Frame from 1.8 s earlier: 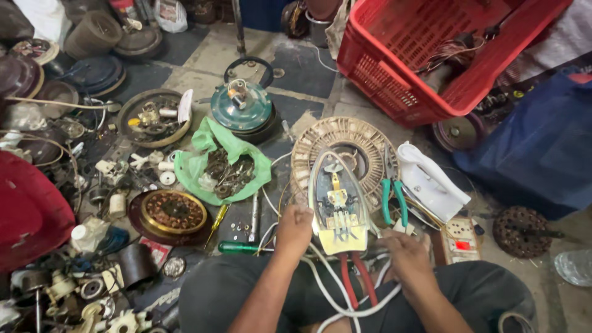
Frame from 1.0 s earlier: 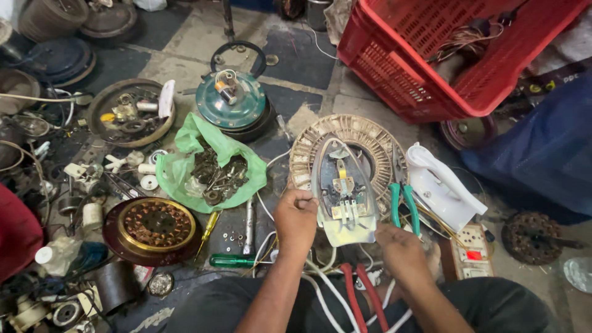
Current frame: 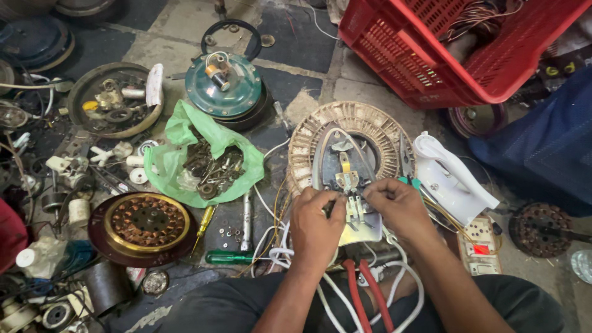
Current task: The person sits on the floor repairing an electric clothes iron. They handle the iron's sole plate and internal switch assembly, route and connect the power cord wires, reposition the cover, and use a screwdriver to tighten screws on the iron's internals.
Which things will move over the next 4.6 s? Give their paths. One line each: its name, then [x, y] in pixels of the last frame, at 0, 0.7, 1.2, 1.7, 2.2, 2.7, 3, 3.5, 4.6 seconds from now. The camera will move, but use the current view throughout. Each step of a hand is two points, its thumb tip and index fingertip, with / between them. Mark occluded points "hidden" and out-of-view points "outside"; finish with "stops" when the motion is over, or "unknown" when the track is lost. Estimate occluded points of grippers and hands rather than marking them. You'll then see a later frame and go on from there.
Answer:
iron sole plate with switch assembly: [347, 185] [352, 184] [394, 190] stops
white power cord: [336, 290] [336, 290] [362, 276] [387, 288] [405, 289] [406, 275] [377, 258] [382, 266] [410, 324]
yellow test wire with plug: [278, 205] [278, 205] [278, 205] [278, 205] [278, 205] [278, 205] [278, 205] [278, 205] [390, 299]
left hand: [342, 201]/[338, 198] [349, 202]/[344, 197] [325, 248]/[320, 236] [406, 317]/[421, 319] [408, 307]/[413, 303] [407, 262]/[415, 257] [474, 306]/[467, 297] [296, 249]/[294, 246] [345, 290]/[353, 273]
right hand: [368, 193]/[366, 192] [378, 193]/[377, 189] [418, 299]/[406, 292] outside/[423, 328] outside/[439, 326] [433, 298]/[428, 292] [427, 296]/[418, 293] [441, 317]/[433, 311] outside

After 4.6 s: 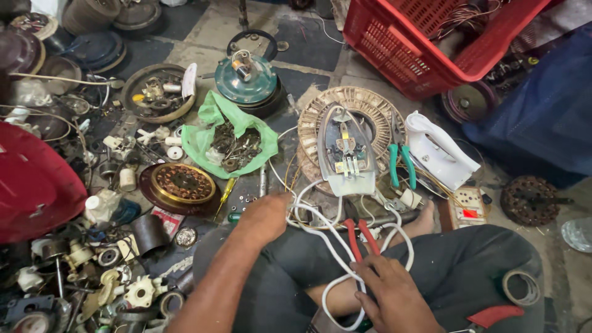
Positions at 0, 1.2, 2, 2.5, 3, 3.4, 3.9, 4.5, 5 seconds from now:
white power cord: [335, 240] [324, 224] [327, 131] stops
yellow test wire with plug: [292, 185] [281, 151] [318, 193] [338, 195] [372, 203] [295, 167] [278, 176] [340, 190] [344, 197]
left hand: [277, 211]/[288, 199] [274, 150]/[280, 150] [287, 142]/[293, 137] [292, 160]/[282, 156] [353, 166]/[355, 159] [346, 141]/[346, 139] [310, 158]/[309, 161] [364, 170]/[359, 172] [353, 171]/[352, 171]
right hand: [360, 296]/[355, 270] [366, 258]/[359, 244] [309, 196]/[305, 184] [397, 189]/[390, 183] [543, 151]/[539, 148] [549, 153]/[546, 151] [488, 165]/[498, 173] [391, 191]/[381, 182] [390, 169]/[377, 172]

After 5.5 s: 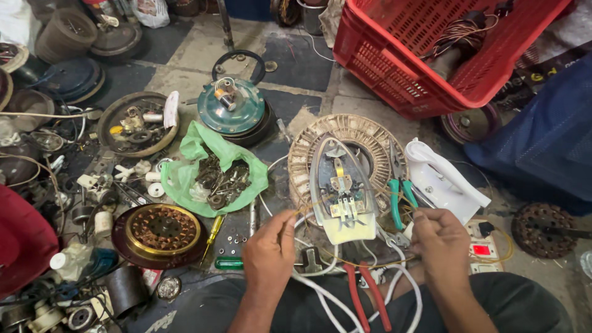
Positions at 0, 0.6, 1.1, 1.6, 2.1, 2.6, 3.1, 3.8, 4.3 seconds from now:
left hand: [292, 219]/[290, 211] [286, 218]/[284, 211] [289, 216]/[286, 209] [290, 216]/[287, 208] [295, 217]/[292, 209] [295, 216]/[293, 208] [294, 216]/[291, 209] [294, 215]/[292, 207] [270, 221]/[270, 217]

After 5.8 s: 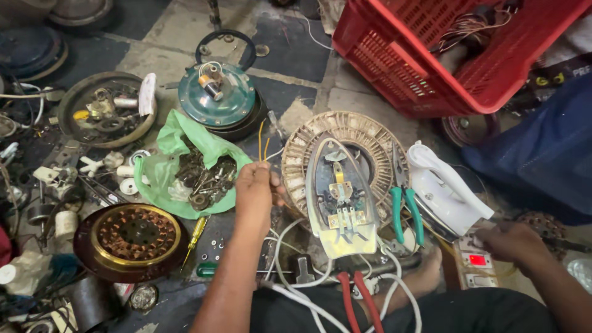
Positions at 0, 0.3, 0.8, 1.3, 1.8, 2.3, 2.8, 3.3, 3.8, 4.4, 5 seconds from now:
iron sole plate with switch assembly: [341, 197] [341, 197] [341, 197] [346, 198] [340, 195] [339, 192] [337, 189] [320, 193] [318, 198] [311, 196] [314, 194]
yellow test wire with plug: [263, 157] [257, 166] [277, 151] [249, 157] [247, 167] [248, 164] [251, 151] [250, 151] [258, 157] [259, 158] [263, 159]
left hand: [263, 165]/[267, 167] [268, 177]/[256, 159] [288, 180]/[278, 153] [262, 171]/[254, 153] [260, 171]/[243, 154] [263, 169]/[244, 152] [261, 169]/[253, 148] [245, 170]/[244, 155] [260, 178]/[256, 162] [276, 182]/[265, 165] [297, 188]/[272, 165]
right hand: [466, 228]/[479, 240] [490, 225]/[504, 219] [416, 226]/[416, 213] [356, 201]/[356, 205] [350, 199]/[348, 188] [346, 200]/[346, 192] [349, 202]/[353, 197] [353, 217]/[352, 201] [340, 252]/[343, 225] [325, 236]/[325, 225] [329, 233]/[330, 222]

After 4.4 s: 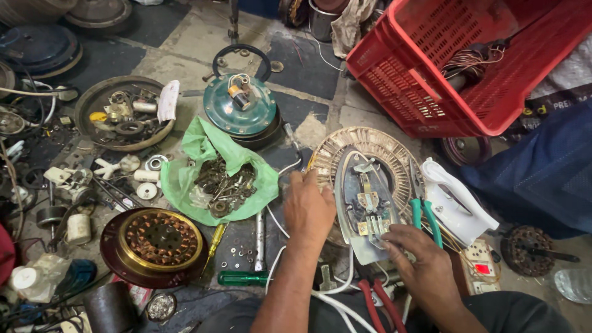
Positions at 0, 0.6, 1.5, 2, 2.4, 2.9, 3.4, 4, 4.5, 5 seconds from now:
yellow test wire with plug: [310, 164] [316, 165] [328, 171] [342, 179] [345, 182] stops
left hand: [328, 190]/[315, 172] [353, 196]/[324, 171] [363, 210]/[344, 186] [366, 214]/[361, 211] [367, 210]/[365, 210] [369, 214]/[368, 203] [370, 213]/[370, 206] [374, 214]/[368, 212] stops

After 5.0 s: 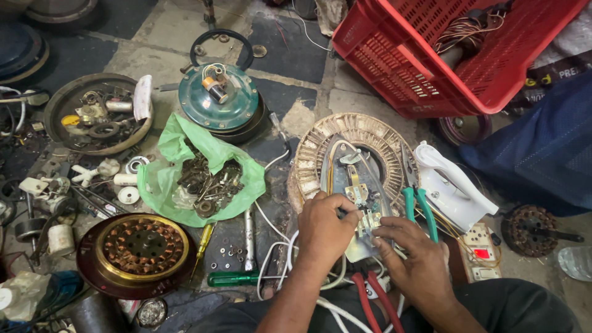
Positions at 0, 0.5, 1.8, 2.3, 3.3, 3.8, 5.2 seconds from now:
yellow test wire with plug: [329, 179] [330, 179] [330, 178] [331, 177] [331, 178] [331, 179] [279, 169]
left hand: [358, 214]/[351, 213] [356, 215]/[351, 212] [358, 215]/[351, 212] [355, 213]/[350, 210] [356, 214]/[349, 211] [357, 214]/[347, 212] [293, 199]/[285, 186]
right hand: [377, 242]/[376, 231] [390, 236]/[386, 226] [381, 214]/[378, 204] [379, 213]/[378, 204] [382, 219]/[375, 206] [383, 233]/[370, 211] [401, 323]/[394, 306]

